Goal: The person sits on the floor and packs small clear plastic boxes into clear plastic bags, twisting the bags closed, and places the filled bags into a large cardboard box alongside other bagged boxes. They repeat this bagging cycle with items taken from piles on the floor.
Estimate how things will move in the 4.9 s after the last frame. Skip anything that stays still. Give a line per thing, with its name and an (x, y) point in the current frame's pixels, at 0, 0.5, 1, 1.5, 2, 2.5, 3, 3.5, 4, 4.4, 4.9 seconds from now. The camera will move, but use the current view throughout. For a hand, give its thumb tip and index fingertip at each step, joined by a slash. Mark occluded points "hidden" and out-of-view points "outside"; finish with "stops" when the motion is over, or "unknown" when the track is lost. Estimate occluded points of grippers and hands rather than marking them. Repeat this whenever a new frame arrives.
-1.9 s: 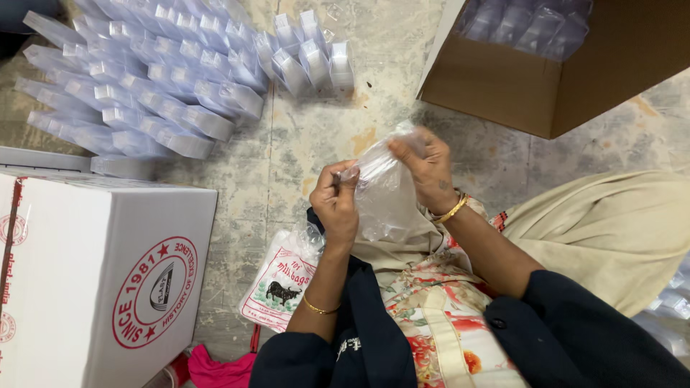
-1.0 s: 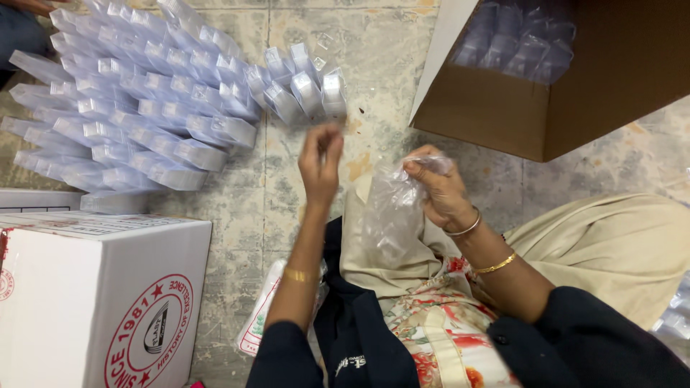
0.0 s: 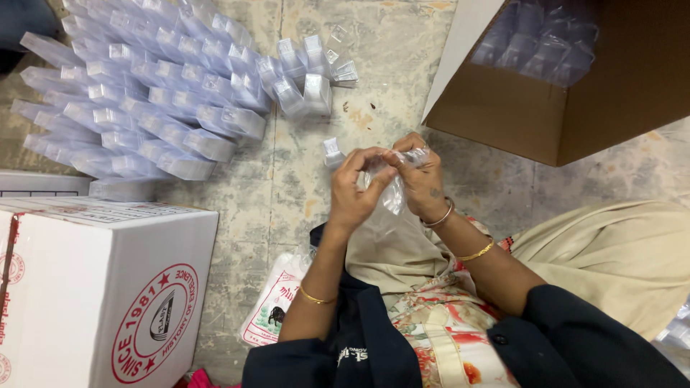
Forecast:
bunch of clear plastic bags: (392, 185) (385, 219) (358, 164) (388, 170) (409, 171) (407, 164) (391, 198) (379, 209) (373, 181) (385, 189) (490, 171)
stack of clear plastic boxes: (334, 154) (334, 154) (335, 156) (336, 161) (336, 161) (336, 161) (336, 161) (336, 161) (336, 161) (357, 161) (505, 88)
stack of clear plastic boxes: (317, 94) (317, 94) (317, 94) (319, 88) (329, 116) (328, 149) (334, 153) (334, 153) (334, 156) (363, 149) (528, 26)
left hand: (389, 172)/(382, 156) (354, 190)/(355, 193) (317, 142)/(316, 143) (337, 93)/(304, 71) (341, 124)/(322, 98) (341, 169)/(321, 136) (387, 175)/(371, 160) (328, 187)/(322, 187) (328, 160)/(316, 145) (360, 167)/(347, 136) (500, 123)/(483, 99)
right hand: (387, 155)/(393, 157) (387, 158)/(384, 171) (335, 145)/(348, 145) (392, 138)/(392, 113) (418, 132)/(420, 128) (422, 127)/(418, 125) (385, 151)/(385, 153) (385, 174)/(392, 176) (349, 143)/(355, 142) (375, 150)/(370, 130) (527, 93)/(530, 78)

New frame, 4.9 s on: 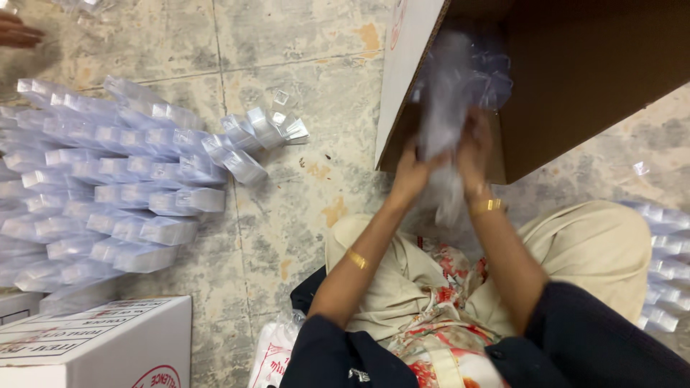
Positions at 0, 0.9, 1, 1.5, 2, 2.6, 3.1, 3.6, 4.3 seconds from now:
bunch of clear plastic bags: (450, 199) (412, 235) (414, 235) (413, 233) (412, 232) (373, 192) (362, 209) (358, 217) (360, 240)
stack of clear plastic boxes: (264, 127) (264, 127) (264, 127) (264, 127) (260, 120) (295, 202) (294, 223) stops
small pile of clear square lids: (295, 130) (291, 118) (291, 116) (371, 144) hidden hidden hidden hidden hidden
left hand: (447, 156)/(427, 134) (298, 120)/(297, 77) (301, 121)/(296, 86) (371, 149)/(378, 144) (277, 107)/(268, 83) (304, 202)/(307, 185) (344, 207)/(343, 208) (338, 211)/(338, 214) (324, 237)/(329, 218)
right hand: (464, 124)/(464, 111) (388, 215)/(378, 201) (388, 215)/(379, 203) (387, 215)/(379, 203) (388, 214)/(378, 196) (376, 186)/(374, 174) (360, 195)/(363, 191) (362, 191)/(364, 186) (359, 188)/(357, 204)

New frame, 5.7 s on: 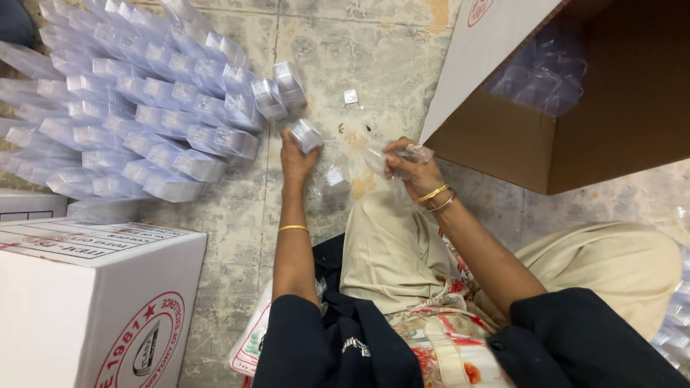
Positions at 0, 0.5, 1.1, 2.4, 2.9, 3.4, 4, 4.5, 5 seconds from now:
bunch of clear plastic bags: (394, 167) (411, 161) (390, 203) hidden hidden hidden hidden hidden hidden
stack of clear plastic boxes: (334, 180) (334, 180) (334, 180) (331, 187) (386, 177) (499, 77) hidden hidden hidden
stack of clear plastic boxes: (305, 136) (320, 172) (328, 179) (326, 173) (417, 161) (511, 48) hidden hidden hidden
clear plastic bag: hidden hidden hidden hidden hidden hidden hidden (312, 287) (302, 268)
printed milk bags packet: (254, 336) (254, 336) (254, 336) (254, 336) (254, 336) (254, 336) (254, 336) (272, 346) (271, 342)
left hand: (323, 142)/(291, 119) (339, 185)/(306, 154) (388, 189)/(377, 185) (321, 187)/(314, 170) (388, 205)/(377, 156) (507, 101)/(478, 66) (319, 207)/(319, 201) (301, 296)/(291, 271) (293, 265)/(289, 261)
right hand: (390, 158)/(389, 152) (406, 156)/(413, 145) (388, 175)/(389, 184) (351, 171)/(336, 138) (410, 181)/(431, 147) (519, 29)/(527, 24) (501, 101)/(532, 66) (412, 188)/(412, 182) (347, 260)/(339, 223)

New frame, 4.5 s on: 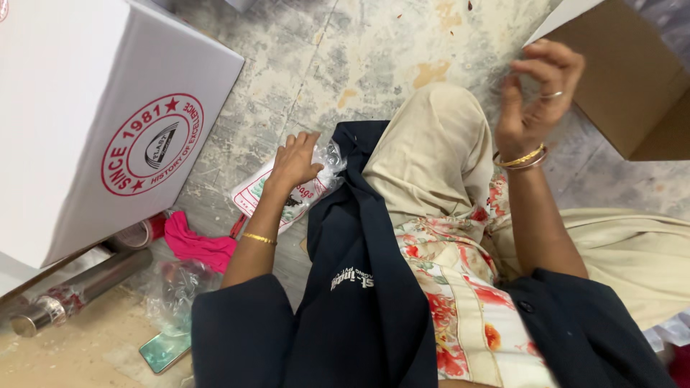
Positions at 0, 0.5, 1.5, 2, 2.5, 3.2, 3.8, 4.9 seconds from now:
clear plastic bag: (331, 162) (337, 130) (380, 147) (399, 163) (419, 156) (419, 155) (417, 154) (429, 156)
left hand: (318, 166)/(317, 137) (330, 123)/(327, 117) (380, 111)/(383, 105) (407, 136)/(404, 112) (410, 121)/(408, 122) (415, 117)/(409, 117) (418, 140)/(410, 136) (396, 102)/(399, 113)
right hand: (509, 77)/(516, 67) (394, 135)/(402, 91) (387, 201)/(375, 188) (430, 127)/(436, 124) (443, 122)/(470, 102) (432, 127)/(457, 109) (435, 113)/(432, 129) (446, 94)/(435, 107)

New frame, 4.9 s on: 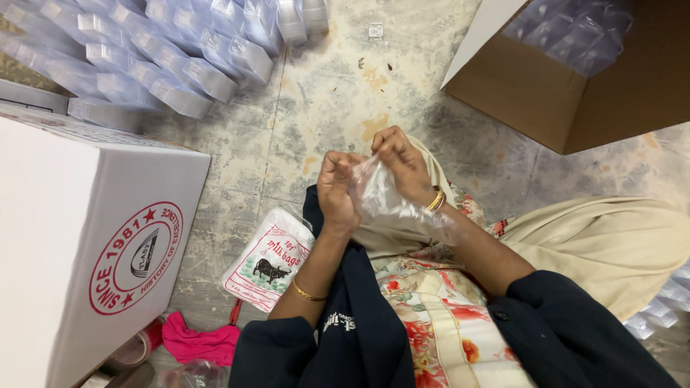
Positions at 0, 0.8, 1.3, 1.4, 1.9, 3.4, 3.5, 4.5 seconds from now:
clear plastic bag: (388, 199) (404, 191) (379, 190) (380, 191) (329, 137) (321, 134) stops
stack of clear plastic boxes: (251, 61) (254, 62) (323, 132) stops
printed milk bags packet: (270, 262) (270, 262) (270, 262) (270, 262) (270, 262) (256, 278) (256, 278) (277, 245)
left hand: (344, 163)/(351, 170) (267, 55)/(238, 34) (355, 156)/(355, 143) (360, 166)/(361, 156) (308, 119)/(306, 112) (266, 238)/(267, 238) (266, 237)/(264, 237) (282, 221)/(280, 221)
right hand: (385, 145)/(381, 157) (420, 137)/(421, 155) (378, 129)/(377, 143) (374, 130)/(372, 143) (343, 119)/(347, 119) (344, 110)/(347, 105) (345, 111)/(348, 105) (308, 198)/(304, 193)

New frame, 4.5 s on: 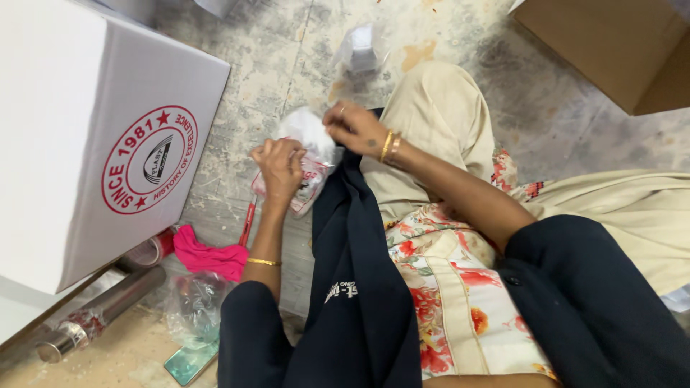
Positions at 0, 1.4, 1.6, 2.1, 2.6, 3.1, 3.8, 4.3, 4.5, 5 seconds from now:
bunch of whitish plastic bags: (309, 131) (365, 87) (368, 98) (366, 112) (390, 143) (407, 138) (426, 112) (424, 105) (430, 106) (429, 110)
stack of clear plastic boxes: outside outside outside outside outside outside outside outside outside (278, 12)
left hand: (301, 150)/(299, 150) (326, 141)/(333, 110) (339, 115)/(335, 98) (332, 114)/(335, 105) (356, 137)/(360, 130) (418, 127)/(407, 133) (411, 99)/(410, 100) (301, 8)/(294, 2) outside (297, 8)/outside
right hand: (332, 129)/(329, 122) (427, 56)/(444, 43) (436, 102)/(447, 88) (502, 263)/(483, 178) (423, 166)/(456, 102) (430, 91)/(424, 108) (425, 79)/(431, 73) (443, 68)/(456, 61) (449, 71)/(465, 54) (445, 75)/(458, 62)

